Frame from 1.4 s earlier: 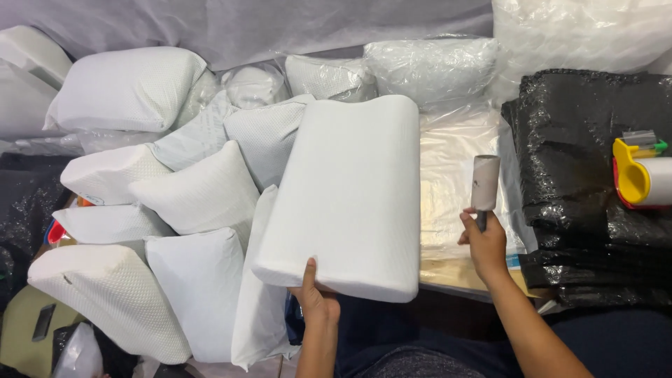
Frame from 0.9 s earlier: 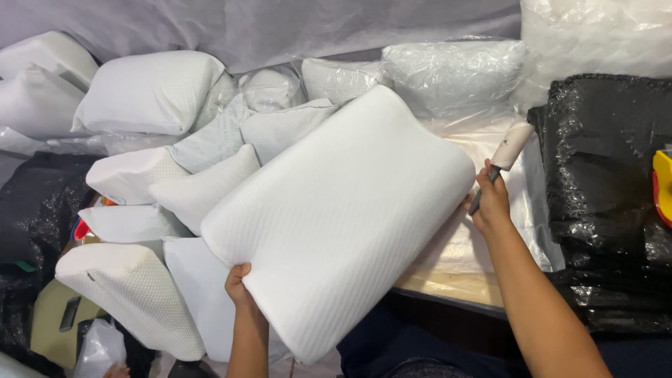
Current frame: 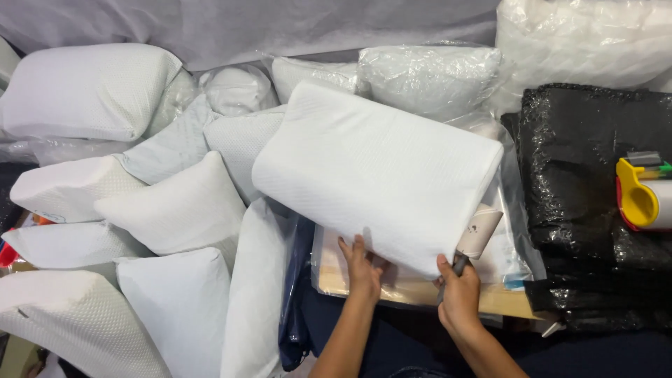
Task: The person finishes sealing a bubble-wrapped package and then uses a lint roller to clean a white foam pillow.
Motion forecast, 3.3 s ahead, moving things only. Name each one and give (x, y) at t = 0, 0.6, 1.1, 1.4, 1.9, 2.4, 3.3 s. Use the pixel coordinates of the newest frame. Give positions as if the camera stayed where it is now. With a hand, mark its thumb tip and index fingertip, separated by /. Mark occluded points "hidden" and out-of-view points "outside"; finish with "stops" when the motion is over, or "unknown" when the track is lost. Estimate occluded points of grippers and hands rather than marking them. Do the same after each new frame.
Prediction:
white contoured foam pillow: (378, 176) (380, 173) (373, 192) (373, 192) (381, 191) (391, 188) (393, 186)
lint roller with gray handle: (471, 247) (429, 274) (510, 177) (506, 178) (543, 139) (495, 165) (455, 34)
left hand: (356, 234)/(337, 236) (365, 231)/(354, 217) (348, 250)/(353, 237) (329, 235)/(350, 235) (384, 246)/(359, 241) (359, 242)/(349, 225) (358, 230)/(355, 212)
right hand: (441, 255)/(445, 260) (439, 278)/(440, 266) (496, 187)/(485, 188) (486, 189)/(495, 172) (505, 163)/(525, 141) (495, 197)/(503, 180) (464, 118)/(469, 106)

